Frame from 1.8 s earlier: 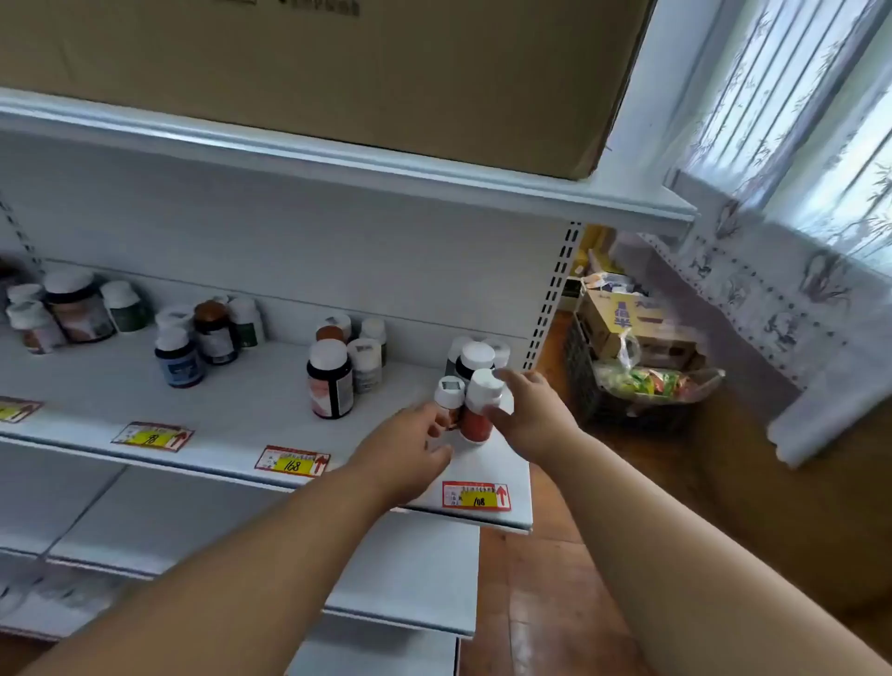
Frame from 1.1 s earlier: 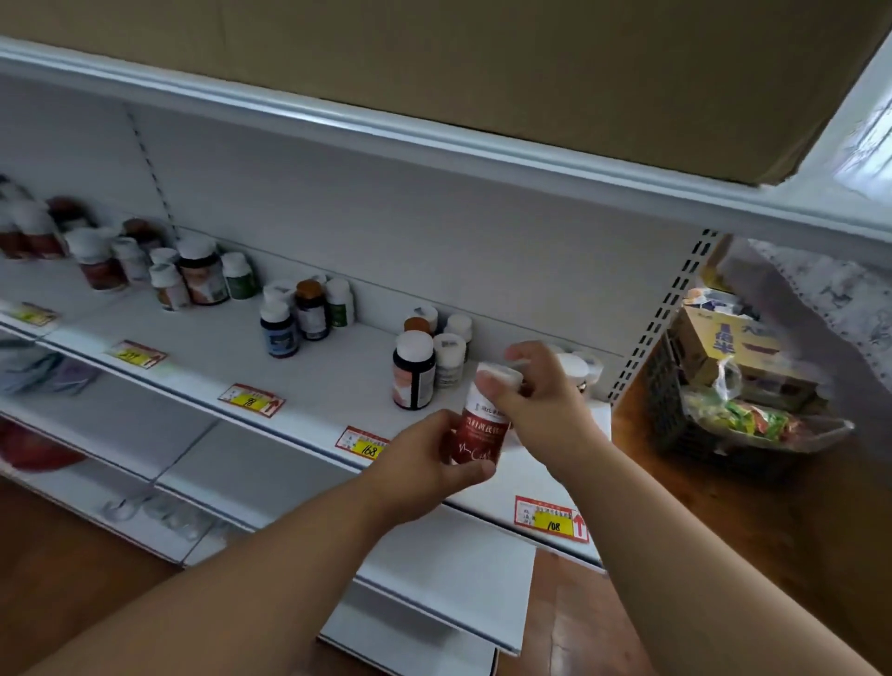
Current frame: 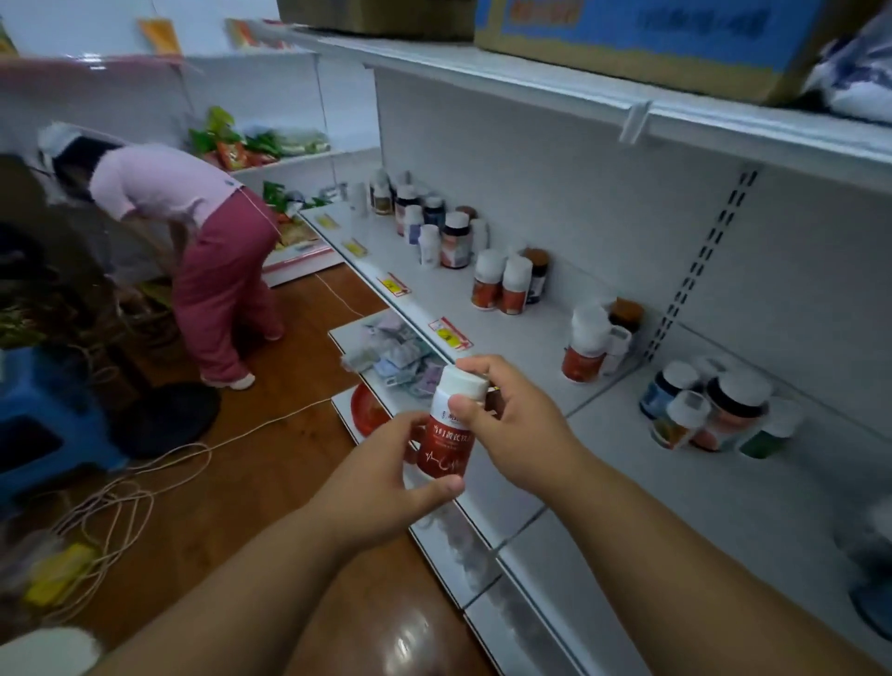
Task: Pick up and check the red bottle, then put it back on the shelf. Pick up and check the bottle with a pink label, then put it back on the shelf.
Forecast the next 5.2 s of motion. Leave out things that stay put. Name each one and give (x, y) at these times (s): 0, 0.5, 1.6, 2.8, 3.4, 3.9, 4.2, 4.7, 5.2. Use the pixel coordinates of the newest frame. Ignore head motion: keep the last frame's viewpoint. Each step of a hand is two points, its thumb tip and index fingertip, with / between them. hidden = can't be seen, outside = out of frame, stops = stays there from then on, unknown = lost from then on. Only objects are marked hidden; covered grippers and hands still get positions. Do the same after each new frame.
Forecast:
red and white bottle: (450, 424) (426, 296) (446, 277) hidden hidden hidden hidden (457, 283) (457, 283)
dark bottle with pink and white label: outside outside outside outside outside outside outside (686, 435) (659, 457)
left hand: (467, 481)/(442, 413) (404, 343)/(413, 306) (419, 301)/(431, 296) outside outside outside outside (671, 479)/(653, 423) (633, 491)/(635, 442)
right hand: (452, 397)/(451, 367) (431, 285)/(439, 263) (441, 278)/(465, 262) outside outside outside outside (694, 409)/(730, 386) (654, 452)/(668, 397)

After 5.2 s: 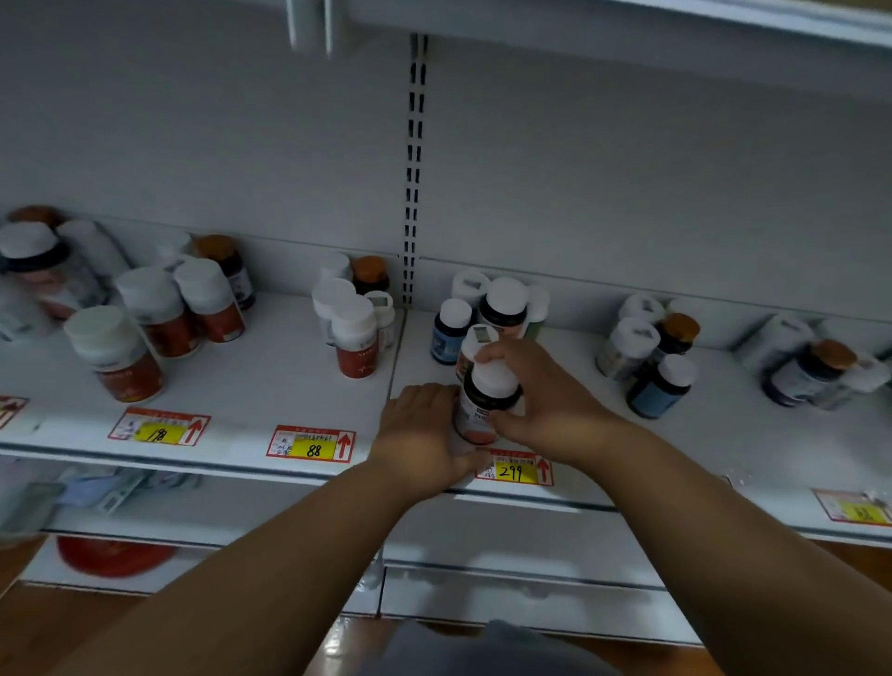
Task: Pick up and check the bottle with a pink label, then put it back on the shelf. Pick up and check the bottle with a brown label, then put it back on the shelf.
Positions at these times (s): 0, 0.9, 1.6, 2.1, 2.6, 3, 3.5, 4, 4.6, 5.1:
dark bottle with pink and white label: (486, 401) (478, 396) (467, 395) stops
small white bottle with orange-brown label: outside outside outside outside outside outside (884, 422) (636, 420) (293, 412) (292, 389)
left hand: (491, 455)/(460, 401) (483, 440)/(445, 404) (474, 440)/(431, 426) (693, 460)/(680, 448) outside outside outside (695, 494)/(627, 422) (305, 453)/(289, 406) (266, 415)/(258, 402)
right hand: (494, 414)/(478, 356) (490, 398)/(479, 351) (534, 345)/(517, 331) (746, 409)/(748, 382) outside outside outside (683, 411)/(685, 381) (271, 403)/(266, 372) (259, 387)/(261, 363)

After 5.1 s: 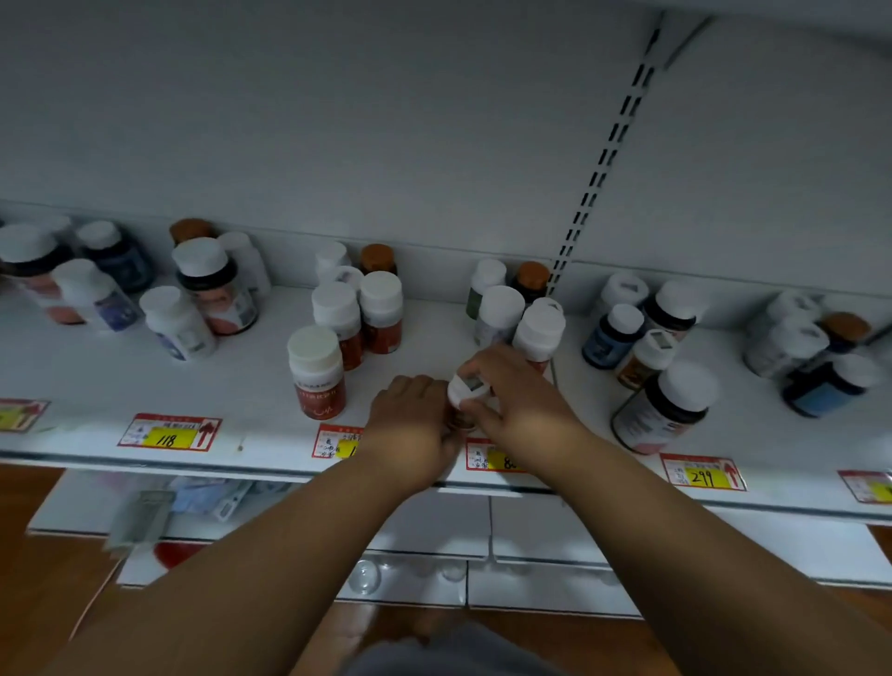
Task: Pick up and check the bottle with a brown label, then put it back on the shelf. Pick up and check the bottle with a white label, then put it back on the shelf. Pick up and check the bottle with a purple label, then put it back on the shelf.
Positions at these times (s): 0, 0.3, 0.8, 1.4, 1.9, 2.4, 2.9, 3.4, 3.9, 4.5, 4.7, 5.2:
dark bottle with pink and white label: outside outside outside outside outside outside outside (817, 410) (705, 408) stops
left hand: (457, 429)/(437, 415) (459, 430)/(440, 403) (882, 526)/(874, 501) outside outside outside outside (820, 437)/(802, 409) (703, 418)/(690, 366) (879, 439)/(864, 381) outside outside
right hand: (465, 403)/(462, 378) (482, 407)/(480, 370) outside outside outside outside outside (878, 418)/(856, 361) (735, 412)/(720, 360) (885, 413)/(862, 374) outside outside

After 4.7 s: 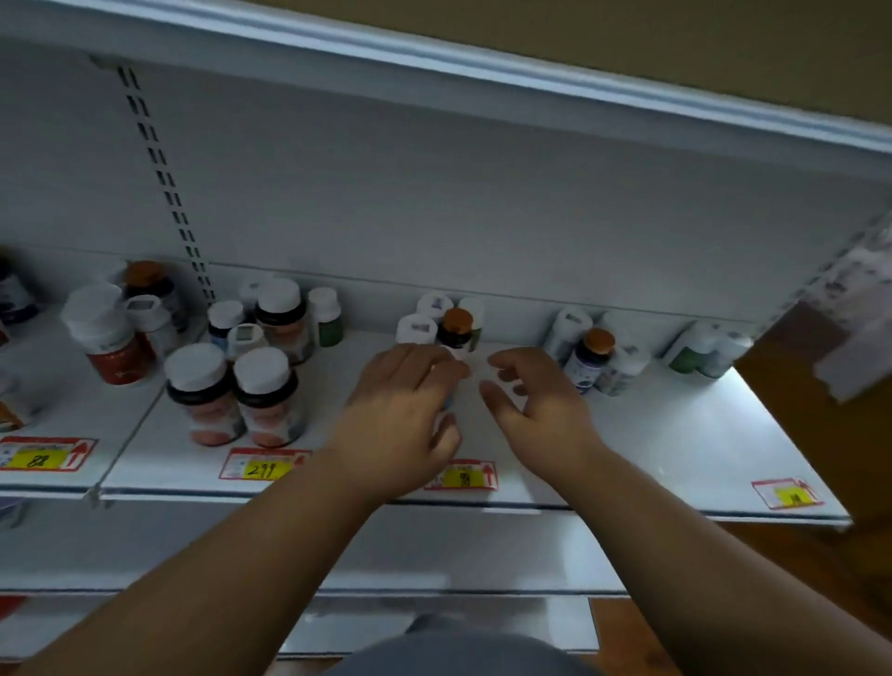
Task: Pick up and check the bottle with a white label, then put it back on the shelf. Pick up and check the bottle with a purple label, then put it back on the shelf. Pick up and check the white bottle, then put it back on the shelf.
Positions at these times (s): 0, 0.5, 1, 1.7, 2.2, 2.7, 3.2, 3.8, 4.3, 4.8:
purple-label bottle with orange cap: (588, 360) (588, 362) (552, 407) (431, 421) (426, 411) stops
white bottle with white and gold label: (622, 369) (622, 369) (622, 369) (622, 369) (622, 369) (623, 367) (647, 374) (611, 414) (399, 523) outside
left hand: (442, 423)/(453, 372) (599, 406)/(586, 376) (577, 436)/(558, 405) (433, 472)/(397, 448) (424, 463)/(410, 452) (615, 415)/(607, 402) (681, 398)/(658, 377) (647, 459)/(611, 415) (459, 585)/(378, 509) outside
right hand: (483, 384)/(489, 362) (610, 356)/(603, 338) (572, 362)/(569, 353) (422, 425)/(427, 382) (454, 409)/(467, 365) (641, 365)/(640, 330) (682, 347)/(672, 341) (651, 391)/(638, 380) (401, 514)/(401, 484) outside

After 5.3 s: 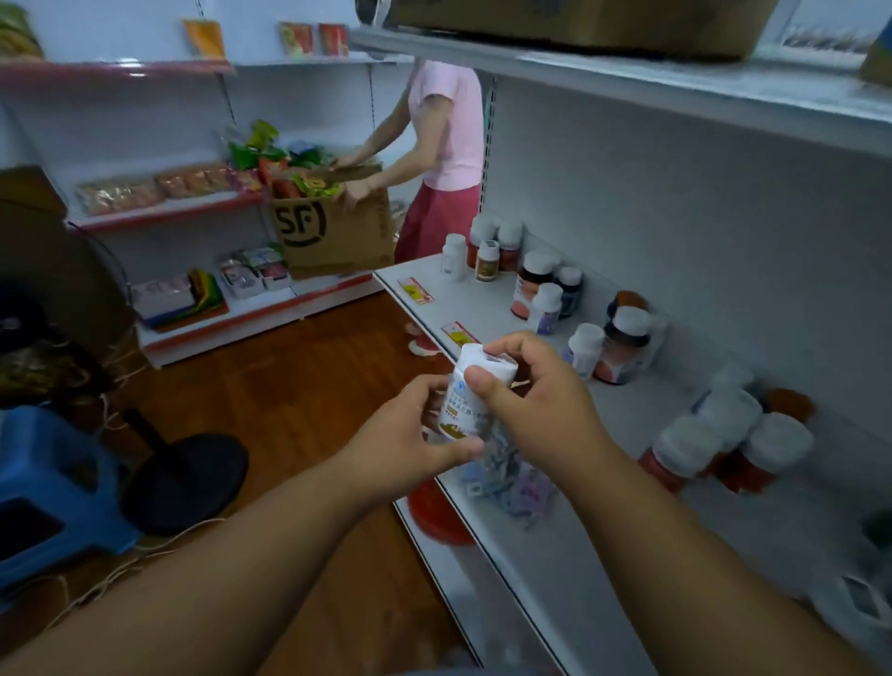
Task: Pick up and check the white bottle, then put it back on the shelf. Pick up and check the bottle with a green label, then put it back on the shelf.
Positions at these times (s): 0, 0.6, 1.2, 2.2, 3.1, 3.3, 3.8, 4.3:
white bottle with white and gold label: (474, 393) (407, 246) (414, 247) (412, 241) hidden hidden hidden hidden
left hand: (487, 444)/(464, 382) (406, 280)/(413, 250) (404, 275)/(412, 265) (430, 330)/(456, 324) outside unknown
right hand: (469, 372)/(484, 357) (400, 248)/(414, 232) (414, 252)/(427, 246) (454, 307)/(470, 304) unknown

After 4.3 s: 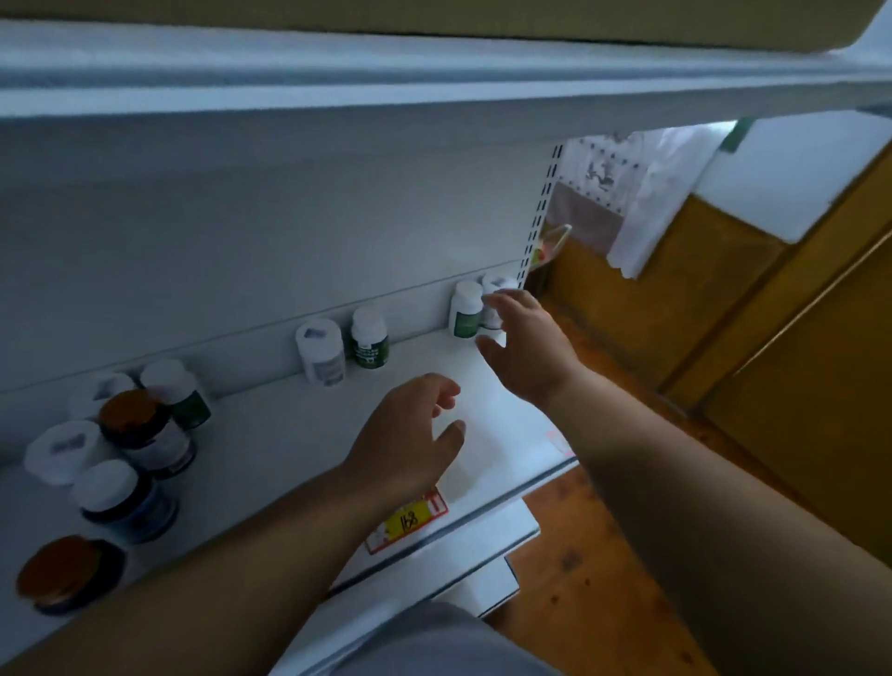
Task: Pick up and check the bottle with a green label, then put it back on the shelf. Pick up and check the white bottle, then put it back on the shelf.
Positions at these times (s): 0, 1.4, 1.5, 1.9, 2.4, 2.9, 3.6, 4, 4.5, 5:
small white bottle with green label: (466, 309) (348, 465) (347, 474) stops
white bottle with pale label: (496, 297) (496, 297) (496, 297) (496, 297) (496, 303) (497, 334) (527, 394) (546, 393) (546, 402) (546, 402)
left hand: (467, 418)/(462, 388) (370, 494)/(344, 480) (366, 499)/(344, 487) (371, 501)/(313, 456) (510, 369)/(472, 334) (533, 384)/(492, 358) (550, 409)/(512, 406) (547, 415)/(507, 400) (455, 406)/(425, 369) (364, 394)/(342, 360)
right hand: (478, 335)/(482, 291) (351, 474)/(341, 436) (347, 485)/(337, 443) (356, 462)/(347, 414) (507, 308)/(498, 274) (521, 316)/(512, 294) (554, 400)/(540, 374) (560, 390)/(545, 349) (441, 333)/(421, 321) (374, 342)/(376, 320)

